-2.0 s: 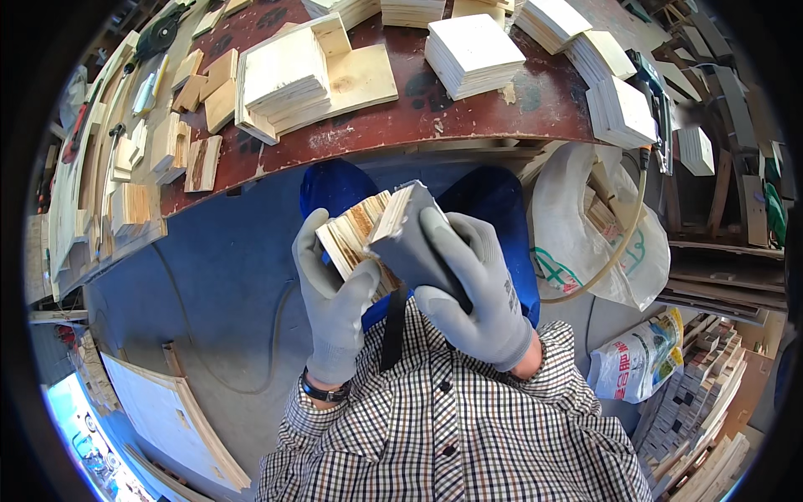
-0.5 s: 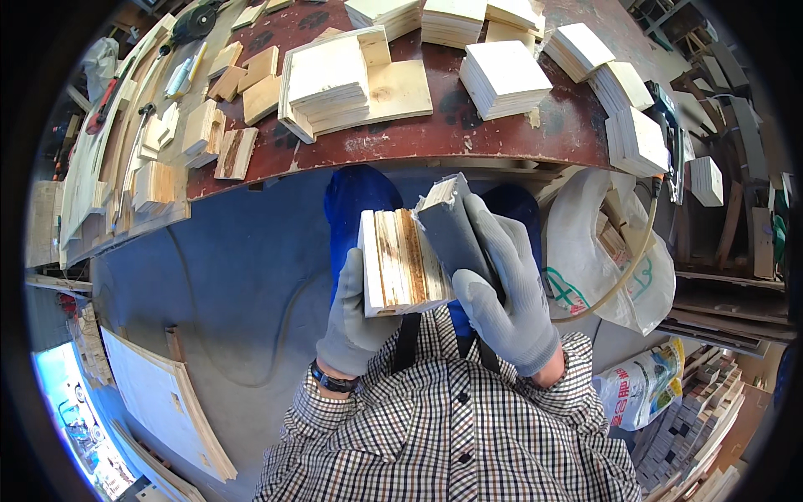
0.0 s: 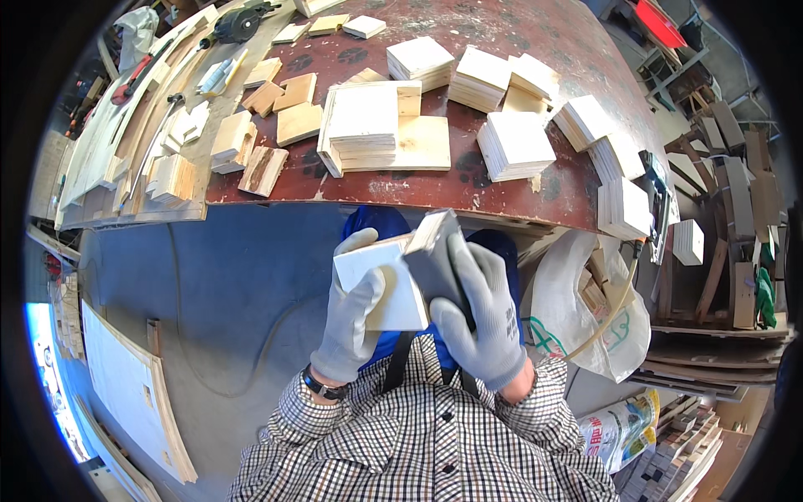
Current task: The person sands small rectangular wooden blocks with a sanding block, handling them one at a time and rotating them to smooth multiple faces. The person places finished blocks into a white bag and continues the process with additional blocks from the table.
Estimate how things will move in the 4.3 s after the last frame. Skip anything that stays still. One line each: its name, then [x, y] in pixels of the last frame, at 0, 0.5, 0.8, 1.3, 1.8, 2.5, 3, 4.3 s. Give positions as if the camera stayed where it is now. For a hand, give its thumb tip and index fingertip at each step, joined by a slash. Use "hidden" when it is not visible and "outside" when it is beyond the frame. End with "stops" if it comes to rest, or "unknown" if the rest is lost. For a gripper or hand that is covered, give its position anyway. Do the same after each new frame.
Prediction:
dark gray sanding block: [435, 264] [427, 232] [420, 237] [430, 248] [444, 254] [401, 251] [404, 243] [415, 228]
notched plywood block with dark streaks: [380, 284] [373, 288] [370, 280] [370, 257] [381, 280] [344, 294] [345, 298] [365, 282]
left hand: [373, 270]/[370, 233] [373, 296]/[340, 242] [383, 294]/[337, 238] [405, 305]/[340, 234] [410, 326]/[367, 264] [380, 347]/[314, 267] [335, 325]/[306, 251] [316, 269]/[362, 253]
right hand: [436, 308]/[457, 242] [431, 245]/[439, 197] [427, 274]/[436, 211] [447, 284]/[442, 226] [454, 295]/[458, 231] [414, 317]/[414, 234] [409, 285]/[421, 214] [415, 260]/[429, 205]

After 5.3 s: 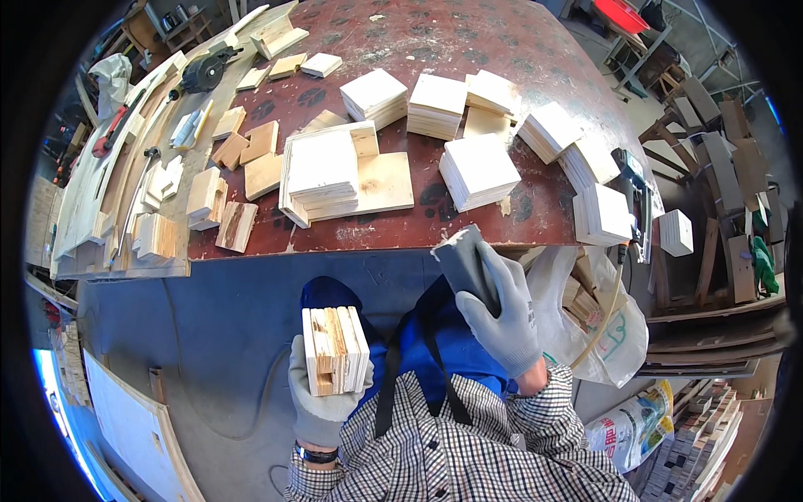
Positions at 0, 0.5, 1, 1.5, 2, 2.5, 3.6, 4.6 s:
dark gray sanding block: [465, 267] [557, 236] [536, 185] [531, 201] stops
notched plywood block with dark streaks: [335, 350] [352, 354] [357, 359] [374, 359] [425, 357] [658, 330] hidden hidden
left hand: [294, 339]/[337, 322] [310, 340]/[349, 324] [314, 346]/[348, 327] [332, 341]/[365, 328] [404, 356]/[393, 310] [305, 327]/[318, 306] [270, 344]/[284, 326] [315, 226]/[293, 158]
right hand: [462, 298]/[486, 247] [552, 249]/[575, 221] [525, 199]/[549, 171] [446, 366]/[462, 283] [430, 378]/[458, 307] [665, 338]/[690, 337] [621, 307]/[615, 297] [379, 248]/[408, 193]

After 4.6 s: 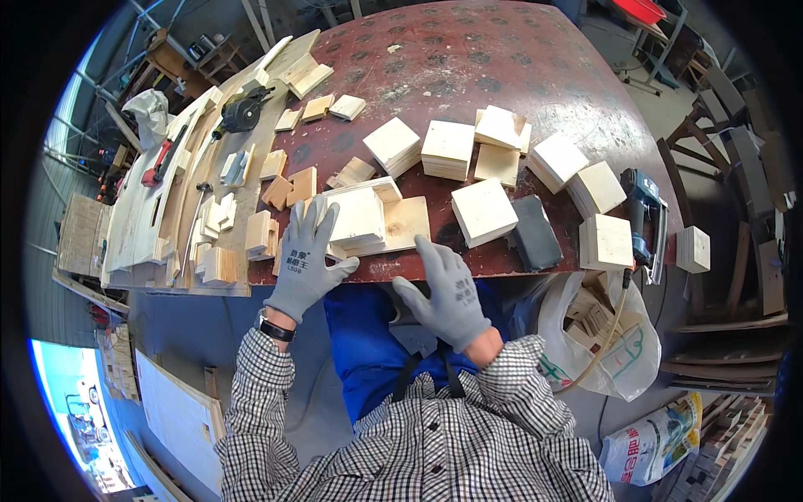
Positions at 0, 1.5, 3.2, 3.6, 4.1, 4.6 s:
pale layered plywood block: [354, 220] [370, 219] [360, 219] [369, 213] [371, 213] [379, 213]
blue pneumatic nail gun: [646, 220] [646, 220] [636, 210] [644, 208] [648, 202] [739, 237]
left hand: [353, 262]/[330, 208] [375, 245]/[327, 204] [356, 241]/[348, 201] [377, 238]/[363, 196] stops
right hand: [400, 284]/[422, 239] [389, 215]/[400, 199] [651, 204]/[649, 199] [640, 207]/[649, 213] [631, 218]/[646, 216] [722, 227]/[723, 230]

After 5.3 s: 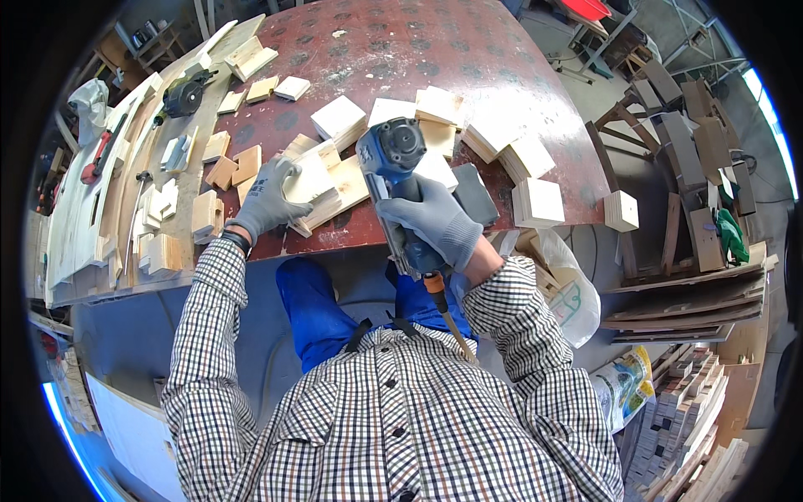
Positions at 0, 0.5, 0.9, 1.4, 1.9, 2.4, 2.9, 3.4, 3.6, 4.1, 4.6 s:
pale layered plywood block: [310, 182] [316, 183] [319, 184] [318, 182] [323, 178] [324, 181] [326, 181] [314, 197] [314, 198] [313, 194] [311, 190]
blue pneumatic nail gun: [399, 188] [383, 206] [385, 231] [375, 225] [364, 162] [361, 161] [360, 158] [351, 187] [350, 189] [340, 195] [530, 178]
left hand: [307, 209]/[296, 173] [313, 210]/[299, 167] [314, 211]/[300, 170] [317, 211]/[302, 170] [321, 206]/[306, 171] [324, 206]/[308, 176] [325, 205]/[309, 174] [322, 205]/[307, 165] [323, 204]/[307, 164] [322, 205]/[316, 164] [305, 215]/[295, 173]
right hand: [382, 207]/[389, 205] [368, 210]/[374, 216] [374, 248]/[380, 246] [366, 243]/[370, 242] [354, 178]/[360, 180] [344, 174]/[354, 179] [343, 172]/[355, 173] [337, 209]/[348, 209] [334, 215]/[349, 212] [331, 219]/[342, 219] [528, 210]/[516, 195]

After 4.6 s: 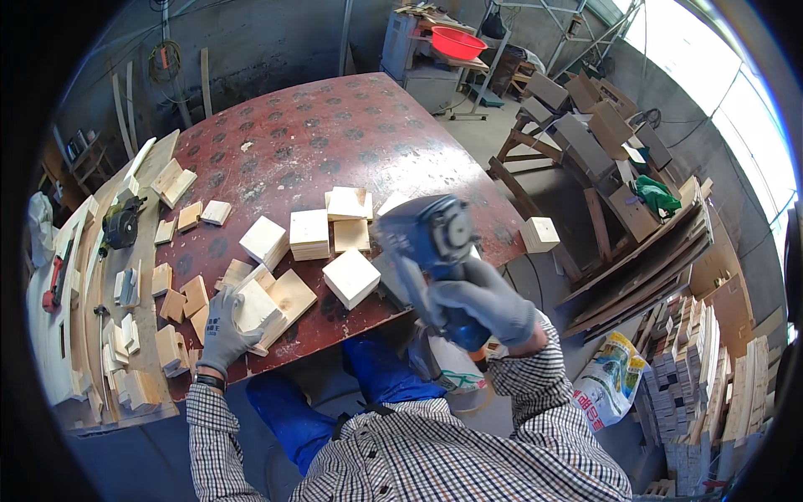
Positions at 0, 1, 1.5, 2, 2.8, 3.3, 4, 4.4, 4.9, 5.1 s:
dark gray sanding block: [397, 277] [397, 277] [397, 277] [397, 277] [397, 277] [397, 277] [397, 277] [395, 273] [440, 260] [374, 316]
pale layered plywood block: [256, 310] [255, 312] [255, 312] [255, 312] [261, 320] [276, 337] [252, 394] [231, 440] [235, 444] [251, 415]
blue pneumatic nail gun: [433, 257] [505, 213] [502, 228] stops
left hand: [257, 333]/[238, 297] [237, 406]/[206, 389] [242, 393]/[236, 377] [243, 384]/[226, 369] [251, 346]/[240, 334] [292, 370]/[257, 351] [271, 424]/[250, 391] [250, 472]/[230, 438] [272, 475]/[236, 443] [273, 451]/[243, 407]
right hand: [434, 291]/[423, 279] [510, 220]/[520, 210] [315, 303]/[315, 269] [284, 339]/[288, 308] [274, 328]/[275, 294] [289, 348]/[287, 298] [303, 408]/[285, 357] [398, 298]/[413, 259] [434, 279]/[444, 253] [392, 341]/[378, 295]

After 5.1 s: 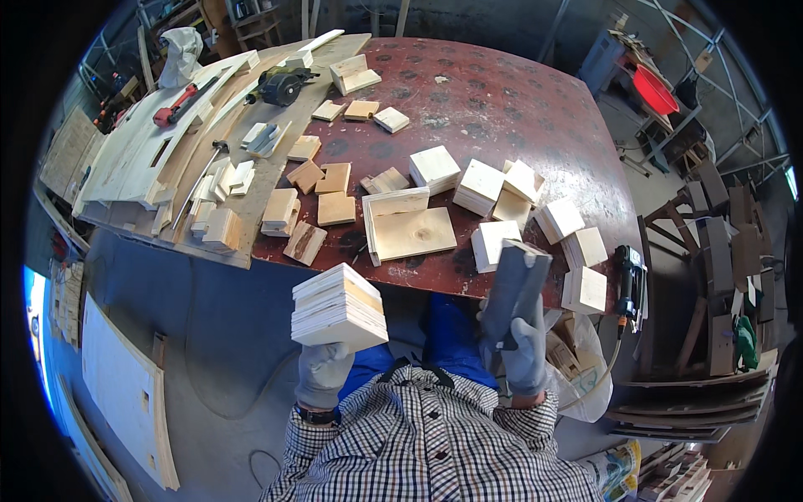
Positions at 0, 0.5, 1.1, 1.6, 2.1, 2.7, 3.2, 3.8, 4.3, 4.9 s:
dark gray sanding block: [514, 291] [426, 278] [456, 291] [412, 272] [416, 310] [395, 299] [388, 301] [377, 272] [400, 267] [424, 273]
pale layered plywood block: [339, 309] [375, 306] [337, 312] [355, 314] [360, 301] [347, 308] [352, 299] [361, 316] [355, 305] [340, 295]
left hand: [332, 352]/[330, 297] [365, 347]/[373, 291] [297, 338]/[325, 285] [353, 364]/[353, 297] [382, 326]/[335, 273] [371, 335]/[325, 280] [389, 322]/[340, 268] [388, 329]/[347, 278] [364, 323]/[361, 296] [351, 315]/[348, 302]
right hand: [520, 322]/[522, 276] [427, 310]/[445, 256] [501, 285]/[441, 270] [416, 312]/[426, 250] [426, 349]/[434, 281] [402, 343]/[406, 278] [392, 336]/[403, 271] [385, 309]/[395, 250] [403, 296]/[413, 242] [420, 317]/[434, 252]

